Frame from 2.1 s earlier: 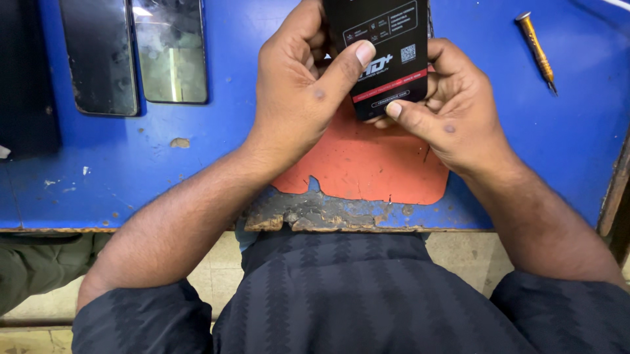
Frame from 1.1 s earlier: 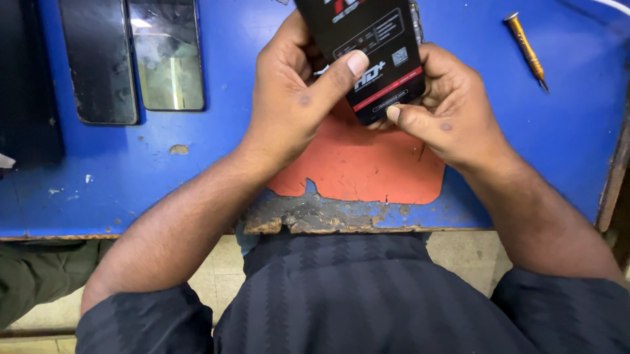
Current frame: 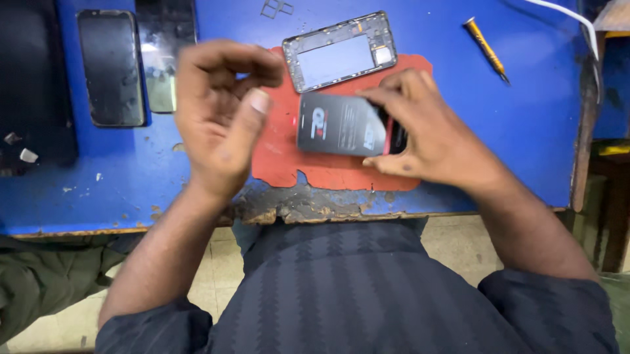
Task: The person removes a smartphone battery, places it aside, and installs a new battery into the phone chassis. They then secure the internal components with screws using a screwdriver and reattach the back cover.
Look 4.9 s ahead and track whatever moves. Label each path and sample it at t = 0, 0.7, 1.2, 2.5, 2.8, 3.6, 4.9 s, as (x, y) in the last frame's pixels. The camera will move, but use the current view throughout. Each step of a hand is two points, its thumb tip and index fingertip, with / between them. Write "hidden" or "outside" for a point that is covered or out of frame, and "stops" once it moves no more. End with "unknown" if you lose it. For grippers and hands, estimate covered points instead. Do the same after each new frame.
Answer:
replacement phone screen with black HD+ film and red backing: (349, 125) (339, 118) (345, 122) (345, 119) (318, 119) (325, 132) (201, 64)
phone chassis with battery and circuit board: hidden hidden hidden hidden (355, 109) (355, 109) (335, 132)
left hand: (263, 92)/(245, 59) (333, 156)/(334, 90) (335, 157)/(340, 94) (336, 163)/(332, 88) (326, 162)/(302, 86) (327, 165)/(306, 93) (206, 70)/(203, 39)
right hand: (370, 165)/(363, 93) (413, 112)/(409, 75) (411, 151)/(397, 112) (449, 142)/(406, 108) (376, 172)/(350, 142) (346, 185)/(325, 175) (358, 172)/(353, 128)

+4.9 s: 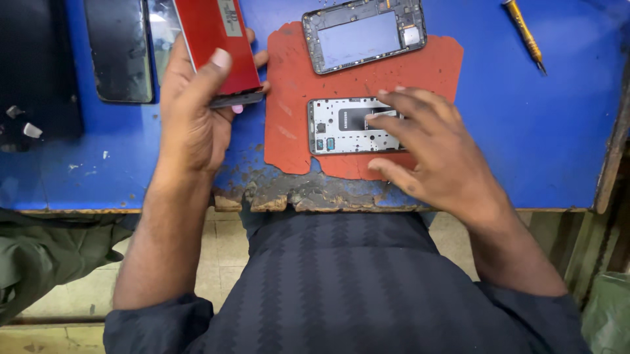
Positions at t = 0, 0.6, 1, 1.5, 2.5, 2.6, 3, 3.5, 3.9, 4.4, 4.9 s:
replacement phone screen with black HD+ film and red backing: (219, 41) (239, 47) (239, 42) stops
phone chassis with battery and circuit board: (356, 126) (359, 131) (405, 92) (372, 116) (375, 122) (375, 121) (375, 126) (379, 140) (410, 96) (402, 74) (394, 85)
left hand: (224, 49)/(222, 11) (225, 70)/(179, 14) (239, 81)/(190, 26) (355, 106)/(347, 97) (361, 123)/(362, 111) (363, 123)/(362, 114) (365, 128)/(364, 119) (368, 129)/(369, 119) (369, 158)/(369, 128) (348, 123)/(341, 87) (337, 111)/(339, 89)
right hand: (375, 167)/(375, 121) (364, 168)/(366, 113) (449, 106)/(394, 85) (408, 125)/(369, 101) (390, 142)/(394, 110) (406, 133)/(411, 98) (400, 129)/(410, 110) (400, 141)/(408, 120) (478, 85)/(485, 74) (474, 78)/(477, 70) (458, 94)/(467, 75)

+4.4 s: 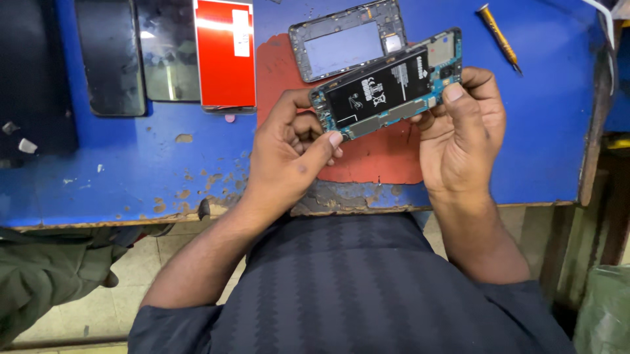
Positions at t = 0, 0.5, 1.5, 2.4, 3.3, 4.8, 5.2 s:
phone chassis with battery and circuit board: (387, 87) (380, 97) (382, 131) (508, 95) (345, 138) (343, 133) (359, 117)
dark phone rear housing frame: (348, 40) (348, 40) (348, 40) (354, 79) (302, 139) (333, 128) (362, 114)
left hand: (336, 134)/(327, 99) (325, 123)/(326, 102) (344, 129)/(342, 129) (319, 120)/(307, 43) (309, 171)/(294, 97) (313, 144)/(295, 99) (337, 137)/(336, 107)
right hand: (456, 87)/(457, 80) (442, 103)/(448, 84) (399, 139)/(390, 129) (516, 132)/(483, 55) (360, 173)/(339, 115) (336, 157)/(345, 108) (373, 144)/(413, 84)

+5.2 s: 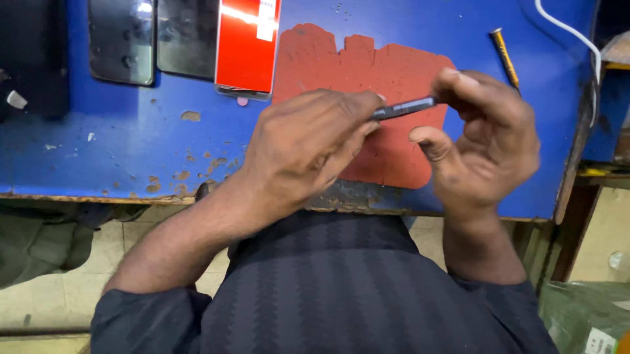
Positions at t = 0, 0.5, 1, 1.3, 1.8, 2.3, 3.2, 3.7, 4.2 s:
phone chassis with battery and circuit board: (394, 112) (397, 132) (398, 137) (395, 141) (398, 124) (438, 127) (405, 120) (402, 118) (391, 139)
dark phone rear housing frame: (399, 109) (397, 131) (398, 136) (393, 139) (395, 121) (433, 125) (402, 117) (399, 109) (392, 129)
left hand: (367, 130)/(374, 99) (365, 141)/(381, 116) (369, 144)/(386, 121) (369, 149)/(388, 124) (352, 120)/(380, 104) (372, 137)/(386, 115) (373, 118)/(373, 102) (382, 118)/(379, 93) (373, 121)/(386, 96)
right hand: (405, 141)/(453, 85) (397, 138)/(416, 116) (397, 140)/(411, 123) (398, 144)/(414, 132) (389, 124)/(407, 109) (436, 118)/(447, 120) (418, 111)/(427, 117) (402, 121)/(422, 118) (398, 138)/(419, 102)

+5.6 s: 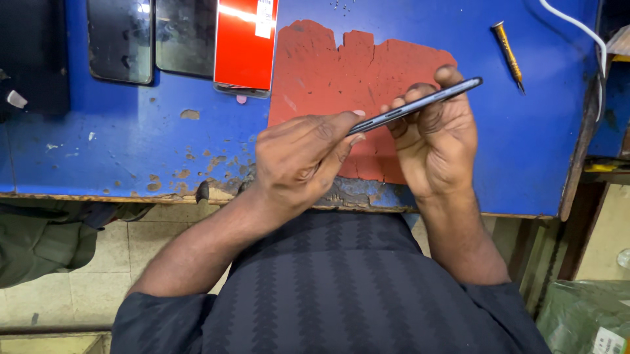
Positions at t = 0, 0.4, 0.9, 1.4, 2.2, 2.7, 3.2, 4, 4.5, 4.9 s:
phone chassis with battery and circuit board: (413, 106) (382, 117) (362, 105) (368, 103) (367, 108) (363, 120) (378, 117) (380, 111) (373, 98) (375, 96)
gold precision screwdriver: (508, 55) (508, 55) (527, 39) (544, 25) hidden hidden hidden outside (464, 33) (460, 41)
left hand: (355, 137)/(354, 113) (333, 113)/(329, 79) (352, 58)/(356, 29) (347, 141)/(351, 76) (344, 145)/(352, 83) (343, 148)/(342, 97) (347, 126)/(358, 96) (380, 119)/(368, 70) (377, 68)/(373, 44) (373, 58)/(365, 47)
right hand: (433, 107)/(439, 79) (403, 105)/(397, 85) (453, 46)/(445, 33) (518, 48)/(537, 24) (532, 59)/(545, 47) unknown

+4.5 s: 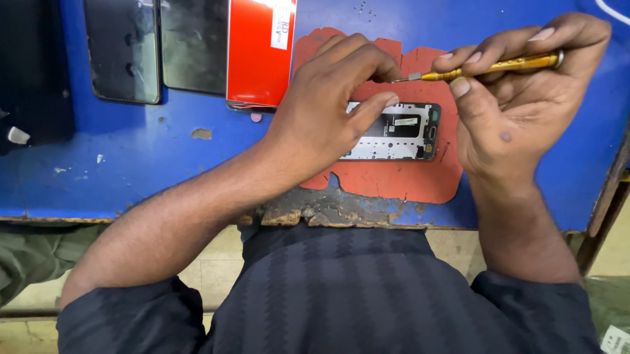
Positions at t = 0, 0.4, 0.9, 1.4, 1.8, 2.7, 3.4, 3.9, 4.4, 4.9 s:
phone chassis with battery and circuit board: (386, 132) (388, 129) (388, 129) (390, 129) (392, 128) (390, 128) (386, 125) (399, 123) (393, 125) (393, 125)
gold precision screwdriver: (487, 68) (483, 76) (468, 90) (456, 100) (417, 101) hidden (421, 96) outside (474, 31) (475, 50)
left hand: (392, 100)/(389, 77) (388, 89)/(381, 80) (388, 100)/(382, 81) (372, 144)/(373, 101) (374, 144)/(374, 100) (371, 142)/(373, 104) (366, 161)/(372, 99) (370, 159)/(384, 95) (377, 69)/(375, 34) (384, 75)/(374, 69)
right hand: (460, 77)/(531, 55) (464, 88)/(529, 67) (444, 90)/(507, 68) (431, 95)/(453, 86) (419, 99)/(443, 91) (405, 109)/(422, 88) (405, 106)/(423, 87) (429, 9)/outside (454, 35)/(514, 3) (452, 52)/(516, 29)

